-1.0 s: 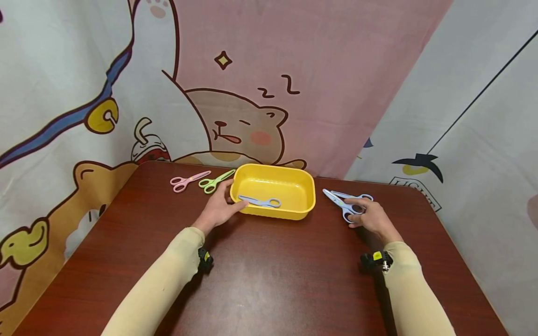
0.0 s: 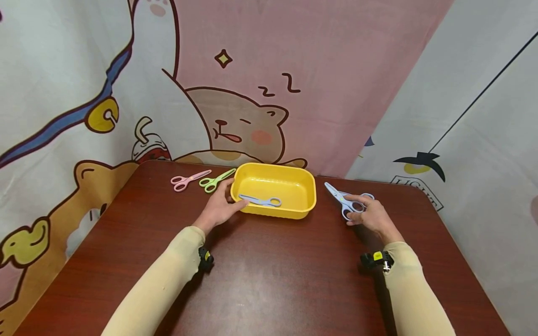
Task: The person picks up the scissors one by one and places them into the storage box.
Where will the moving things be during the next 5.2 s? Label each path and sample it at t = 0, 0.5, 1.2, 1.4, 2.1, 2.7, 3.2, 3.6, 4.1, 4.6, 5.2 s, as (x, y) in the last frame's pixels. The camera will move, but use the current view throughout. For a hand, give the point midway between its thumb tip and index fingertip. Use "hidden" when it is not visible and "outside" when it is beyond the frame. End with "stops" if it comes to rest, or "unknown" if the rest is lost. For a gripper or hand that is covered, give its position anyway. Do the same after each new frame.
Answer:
light blue scissors: (344, 202) (343, 199) (342, 197) (341, 196) (338, 194) (335, 193) (333, 191) (332, 190) (332, 189) (331, 187) (328, 184)
right hand: (352, 208) (351, 205) (349, 203) (349, 202) (346, 200) (343, 198) (341, 196) (340, 196) (340, 194) (339, 193) (337, 190)

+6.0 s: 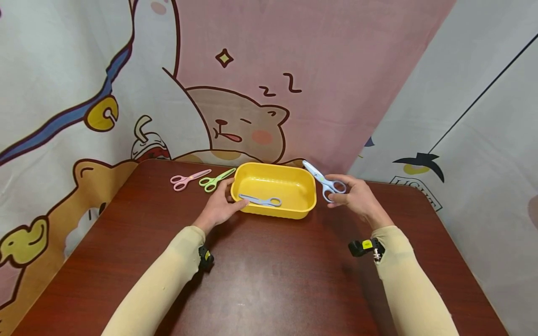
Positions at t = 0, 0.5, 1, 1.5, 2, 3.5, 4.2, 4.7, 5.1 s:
light blue scissors: (324, 182) (320, 180) (316, 178) (312, 177) (309, 177) (294, 176) (288, 176) (284, 177) (281, 178)
right hand: (334, 188) (329, 187) (325, 185) (320, 185) (316, 184) (304, 182) (299, 182) (296, 183) (293, 185)

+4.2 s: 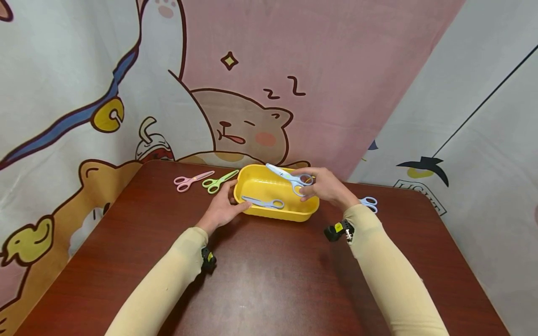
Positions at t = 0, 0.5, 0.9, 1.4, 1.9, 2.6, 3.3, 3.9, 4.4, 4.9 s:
light blue scissors: (291, 178) (288, 180) (284, 180) (281, 183) (278, 184) (272, 187) (269, 189) (267, 194) stops
right hand: (302, 184) (299, 185) (296, 187) (292, 188) (289, 189) (284, 190) (280, 193) stops

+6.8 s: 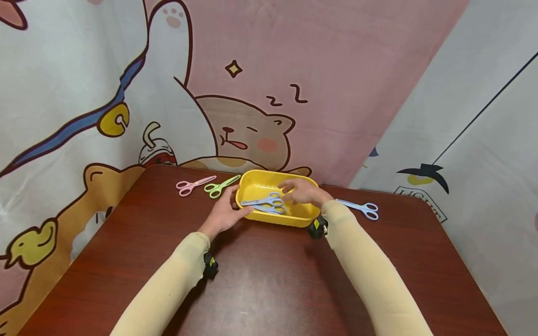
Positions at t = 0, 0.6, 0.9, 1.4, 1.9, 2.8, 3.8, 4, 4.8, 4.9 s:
right hand: (286, 194) (288, 194) (290, 193) (293, 193) (293, 193) (304, 191) (322, 189) (326, 188) (347, 189) (349, 189)

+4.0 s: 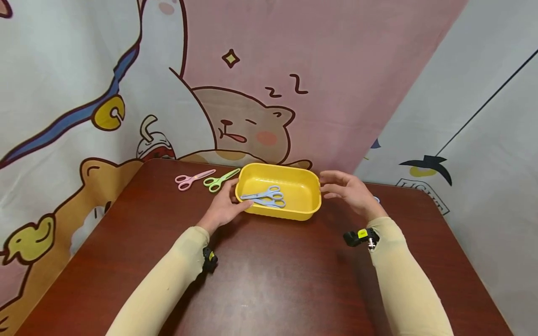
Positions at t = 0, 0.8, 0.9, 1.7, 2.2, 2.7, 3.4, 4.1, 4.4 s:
right hand: (327, 182) (348, 182) (350, 182) (362, 187) (369, 188) (376, 190) (380, 194) (379, 198) (378, 199)

